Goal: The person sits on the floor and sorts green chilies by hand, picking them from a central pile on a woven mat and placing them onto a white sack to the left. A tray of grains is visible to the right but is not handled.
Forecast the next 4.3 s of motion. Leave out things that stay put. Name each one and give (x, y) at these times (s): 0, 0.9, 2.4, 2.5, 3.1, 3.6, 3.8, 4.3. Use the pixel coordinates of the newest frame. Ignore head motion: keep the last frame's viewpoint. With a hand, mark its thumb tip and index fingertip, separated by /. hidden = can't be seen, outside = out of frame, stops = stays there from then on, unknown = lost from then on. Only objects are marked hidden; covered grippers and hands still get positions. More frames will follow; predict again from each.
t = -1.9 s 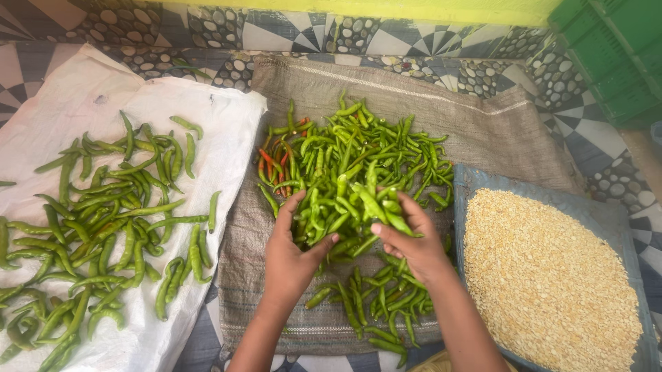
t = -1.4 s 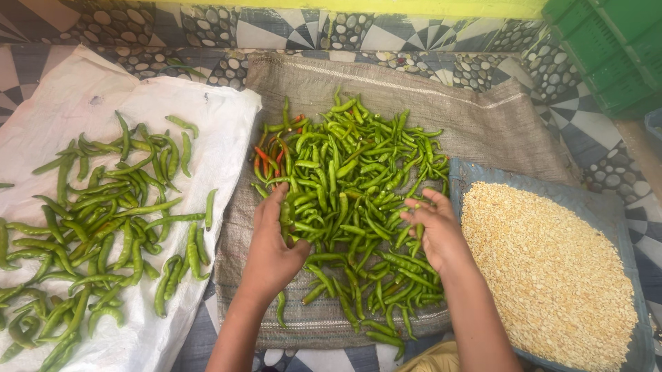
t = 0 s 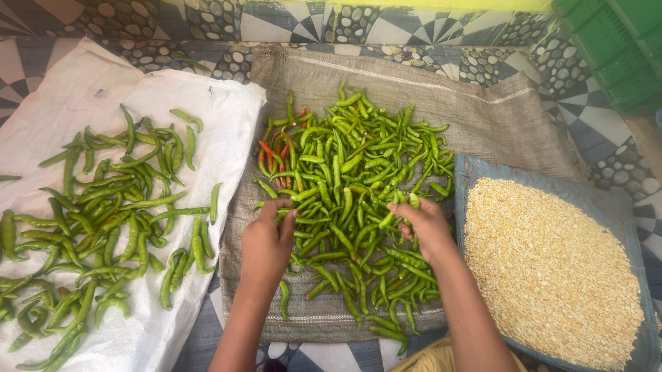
small bunch of green chilies: (401, 207) (360, 224) hidden hidden hidden hidden hidden hidden
long green chili: (277, 207) (305, 252) hidden hidden hidden hidden hidden hidden
thick pale green chili: hidden hidden hidden hidden hidden (288, 223) (273, 217) (300, 224)
left hand: (291, 214)/(287, 206) (305, 224)/(316, 224) (44, 206)/(51, 200) (73, 201)/(66, 209) (313, 258)/(325, 238) (297, 218)/(281, 223) (292, 209)/(287, 210) (321, 222)/(325, 215)
right hand: (393, 208)/(393, 210) (347, 230)/(352, 226) (422, 199)/(418, 197) (405, 207)/(404, 207) (390, 214)/(387, 208) (381, 240)/(397, 242) (403, 216)/(408, 217) (382, 200)/(369, 195)

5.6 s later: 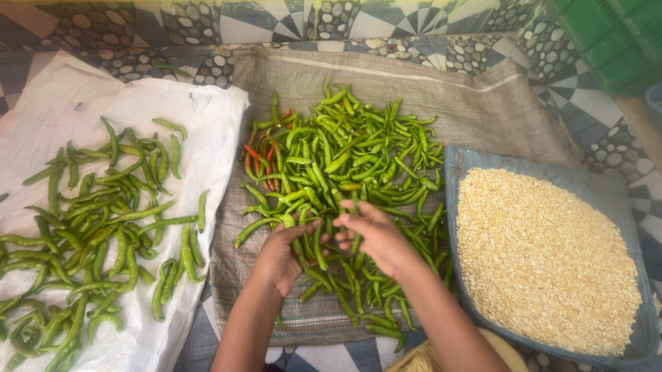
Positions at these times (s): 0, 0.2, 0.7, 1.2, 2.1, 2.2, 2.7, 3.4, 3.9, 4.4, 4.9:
thick pale green chili: (291, 227) (290, 227) (295, 235) (291, 236) (287, 254) (286, 254) (296, 256) hidden hidden hidden hidden
bunch of long green chilies: (316, 246) (312, 251) (311, 246) (307, 247) (309, 233) (309, 234) (338, 238) (213, 72) hidden hidden hidden
curved light green chili: hidden hidden hidden (378, 170) (313, 233) (313, 234) hidden hidden hidden hidden hidden
left hand: (302, 223)/(308, 218) (306, 222)/(311, 221) (322, 240)/(317, 224) (302, 227)/(307, 214) (300, 240)/(311, 206) (299, 241)/(314, 205) (307, 249)/(325, 203) (280, 225)/(281, 203) (203, 209)/(198, 197) (285, 248)/(261, 219) (294, 264)/(297, 245)
right hand: (346, 218)/(341, 206) (329, 233)/(316, 216) (347, 228)/(356, 207) (379, 187)/(366, 181) (364, 217)/(363, 213) (367, 210)/(364, 207) (340, 209)/(322, 220) (216, 94)/(206, 76) (255, 156)/(257, 116) (340, 246)/(347, 236) (399, 203)/(396, 190)

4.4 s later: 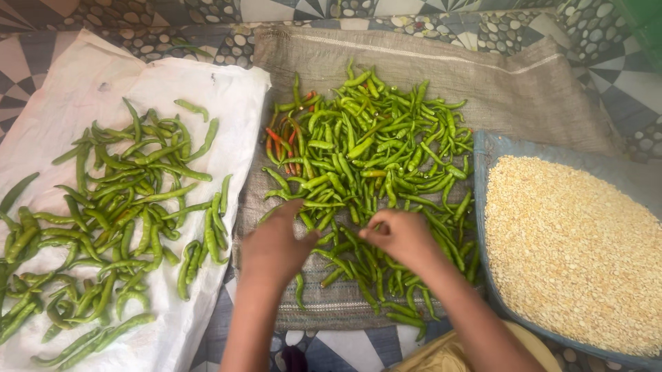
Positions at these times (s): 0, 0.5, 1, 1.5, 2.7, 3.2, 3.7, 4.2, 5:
yellowish green chili: hidden hidden hidden hidden hidden hidden (453, 179) (429, 188) (381, 206)
few slender green chilies: hidden hidden hidden hidden hidden (304, 224) (324, 225) (348, 225) (349, 233)
left hand: (310, 237)/(285, 207) (316, 253)/(319, 234) (406, 331)/(429, 295) (327, 222)/(307, 193) (299, 215)/(251, 193) (312, 200)/(309, 187) (342, 245)/(344, 234) (325, 202)/(348, 190) (327, 208)/(349, 204)
right hand: (364, 237)/(372, 226) (428, 194)/(426, 181) (414, 198)/(418, 188) (432, 196)/(436, 185) (387, 198)/(392, 194) (401, 204)/(410, 194) (453, 155)/(445, 165) (437, 187)/(415, 160) (367, 220)/(350, 184)

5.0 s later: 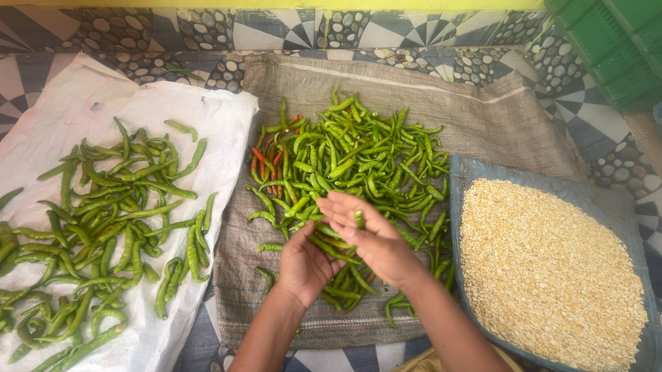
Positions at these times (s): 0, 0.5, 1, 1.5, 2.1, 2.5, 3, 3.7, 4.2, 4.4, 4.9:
few slender green chilies: (331, 246) (337, 259) (332, 255) (333, 255) (353, 255) (351, 232) (341, 234) hidden hidden hidden hidden
left hand: (310, 222)/(331, 218) (335, 228)/(350, 248) (295, 210)/(345, 233) (330, 228)/(339, 215) (333, 229)/(347, 216) (317, 220)/(324, 206) (322, 236)/(316, 214) (285, 237)/(283, 227) (327, 291)/(312, 241) (346, 310)/(332, 256) (330, 255)/(336, 239)
right hand: (345, 232)/(330, 198) (344, 221)/(338, 234) (335, 238)/(330, 234) (340, 234)/(335, 226) (352, 218)/(351, 228) (344, 233)/(341, 230) (352, 213)/(340, 217) (240, 119)/(246, 68) (372, 280)/(373, 261) (353, 272)/(358, 246) (350, 249)/(353, 236)

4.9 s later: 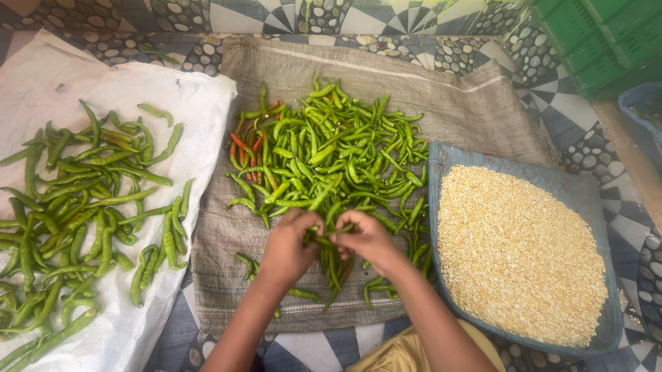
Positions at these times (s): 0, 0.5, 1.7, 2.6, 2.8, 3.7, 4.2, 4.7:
pair of green chilies: hidden hidden (326, 284) (362, 230) (361, 229) (363, 228) (358, 225) (360, 242)
short light green chili: hidden hidden hidden hidden hidden hidden (299, 219) (308, 251)
left hand: (313, 242)/(319, 226) (282, 265)/(262, 225) (262, 216)/(259, 215) (289, 253)/(276, 252) (284, 223)/(281, 227) (301, 251)/(300, 245) (321, 219)/(326, 231) (309, 217)/(315, 194)
right hand: (333, 236)/(336, 224) (329, 291)/(322, 252) (332, 288)/(322, 272) (367, 211)/(344, 203) (367, 210)/(343, 202) (368, 208)/(347, 197) (368, 208)/(344, 197) (360, 209)/(339, 206)

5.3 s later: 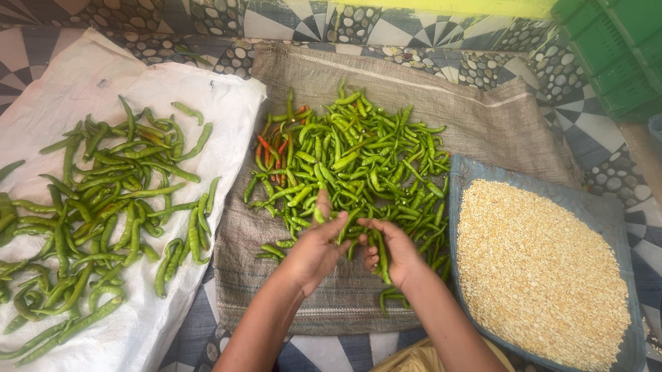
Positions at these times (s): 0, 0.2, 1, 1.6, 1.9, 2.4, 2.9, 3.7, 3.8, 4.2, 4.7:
pair of green chilies: (381, 254) (352, 212) hidden hidden hidden hidden hidden hidden hidden hidden hidden
short light green chili: (319, 216) (309, 213) (268, 199) hidden hidden hidden hidden hidden hidden hidden hidden
left hand: (340, 216)/(320, 200) (299, 211)/(290, 206) (285, 197)/(282, 201) (263, 201)/(220, 174) (320, 254)/(317, 234) (321, 218)/(309, 189) (340, 279)/(323, 206) (319, 213)/(313, 203) (322, 213)/(311, 194) (347, 230)/(347, 230) (330, 221)/(330, 215)
right hand: (374, 220)/(360, 221) (348, 167)/(333, 159) (162, 87)/(197, 30) (374, 249)/(375, 237) (354, 247)/(362, 226) (406, 217)/(430, 197) (341, 256)/(338, 238) (416, 219)/(415, 204) (411, 214)/(413, 203) (357, 231)/(348, 230) (353, 261)/(372, 268)

